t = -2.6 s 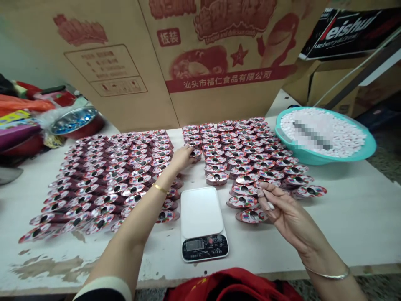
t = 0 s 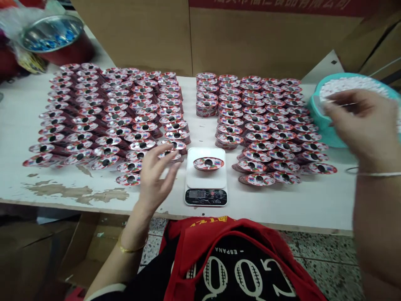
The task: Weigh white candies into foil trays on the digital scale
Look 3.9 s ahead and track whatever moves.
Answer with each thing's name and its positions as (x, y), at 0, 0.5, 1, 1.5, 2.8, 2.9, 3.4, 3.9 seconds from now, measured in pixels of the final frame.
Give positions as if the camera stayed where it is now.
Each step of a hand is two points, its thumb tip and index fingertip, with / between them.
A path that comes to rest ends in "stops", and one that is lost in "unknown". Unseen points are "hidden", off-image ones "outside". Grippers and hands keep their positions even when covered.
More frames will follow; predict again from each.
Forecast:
left hand: (179, 164)/(181, 152) (162, 171)/(165, 165) (163, 170)/(166, 162) (174, 183)/(177, 176) (174, 180)/(178, 175) stops
right hand: (315, 104)/(315, 103) (330, 108)/(341, 123) (336, 97)/(341, 108) (210, 160)/(207, 165) (208, 155)/(213, 164) (205, 158)/(208, 164) (209, 152)/(214, 156) (209, 153)/(217, 159)

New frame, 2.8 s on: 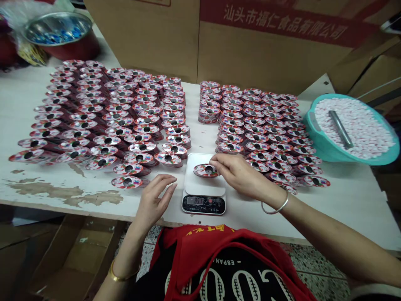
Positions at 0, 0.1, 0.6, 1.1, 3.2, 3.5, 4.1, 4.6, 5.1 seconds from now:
handful of white candies: hidden hidden hidden hidden (335, 127) (231, 158) (233, 164) (235, 168) (245, 171)
left hand: (174, 185)/(178, 180) (175, 185)/(178, 180) (174, 184)/(178, 179) (174, 183)/(177, 179) (179, 181)/(182, 176) (180, 184)/(183, 178) (180, 185)/(183, 179) (205, 183)/(205, 159) (193, 166)/(194, 151)
right hand: (212, 162)/(215, 172) (207, 165)/(210, 171) (213, 159)/(217, 164) (213, 160)/(220, 167) (326, 118)/(340, 122) (224, 161)/(223, 158) (213, 164)/(210, 165) (231, 162)/(228, 162) (243, 162)/(239, 163)

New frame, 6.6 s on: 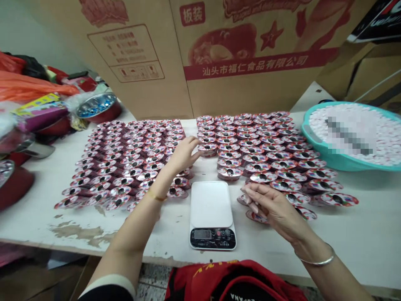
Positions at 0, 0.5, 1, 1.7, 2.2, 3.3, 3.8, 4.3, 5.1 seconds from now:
red oval foil candy tray: (175, 192) (177, 195) (211, 198) stops
handful of white candies: (250, 201) (234, 217) (246, 221) (227, 196) hidden hidden hidden hidden hidden
left hand: (202, 152)/(203, 145) (175, 200)/(176, 200) (214, 204)/(213, 192) (183, 214)/(185, 202) (208, 212)/(208, 195) (177, 211)/(177, 201) (181, 212)/(182, 204) (180, 215)/(183, 207) (181, 220)/(184, 212)
right hand: (246, 190)/(243, 193) (226, 204)/(223, 203) (239, 211)/(236, 209) (218, 199)/(218, 200) (216, 198)/(210, 199) unknown

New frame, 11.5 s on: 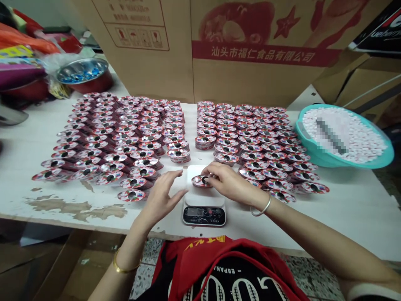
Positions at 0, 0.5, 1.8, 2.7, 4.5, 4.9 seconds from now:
left hand: (186, 190)/(184, 172) (184, 193)/(186, 179) (173, 186)/(174, 173) (173, 196)/(175, 189) unknown
right hand: (209, 177)/(203, 180) (204, 174)/(194, 172) (339, 113)/(332, 116) (208, 177)/(201, 180) (326, 120)/(322, 125) (253, 148)/(253, 149)

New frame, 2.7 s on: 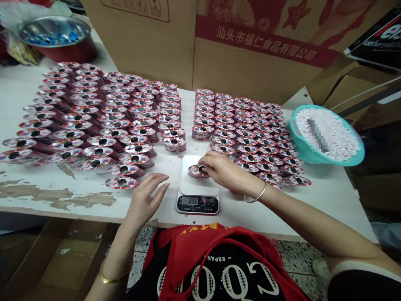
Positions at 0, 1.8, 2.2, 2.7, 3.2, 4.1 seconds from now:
right hand: (205, 166)/(198, 169) (316, 120)/(312, 124) (253, 139)/(252, 140) (208, 167)/(201, 171) (206, 168)/(201, 170) (211, 171)/(209, 176)

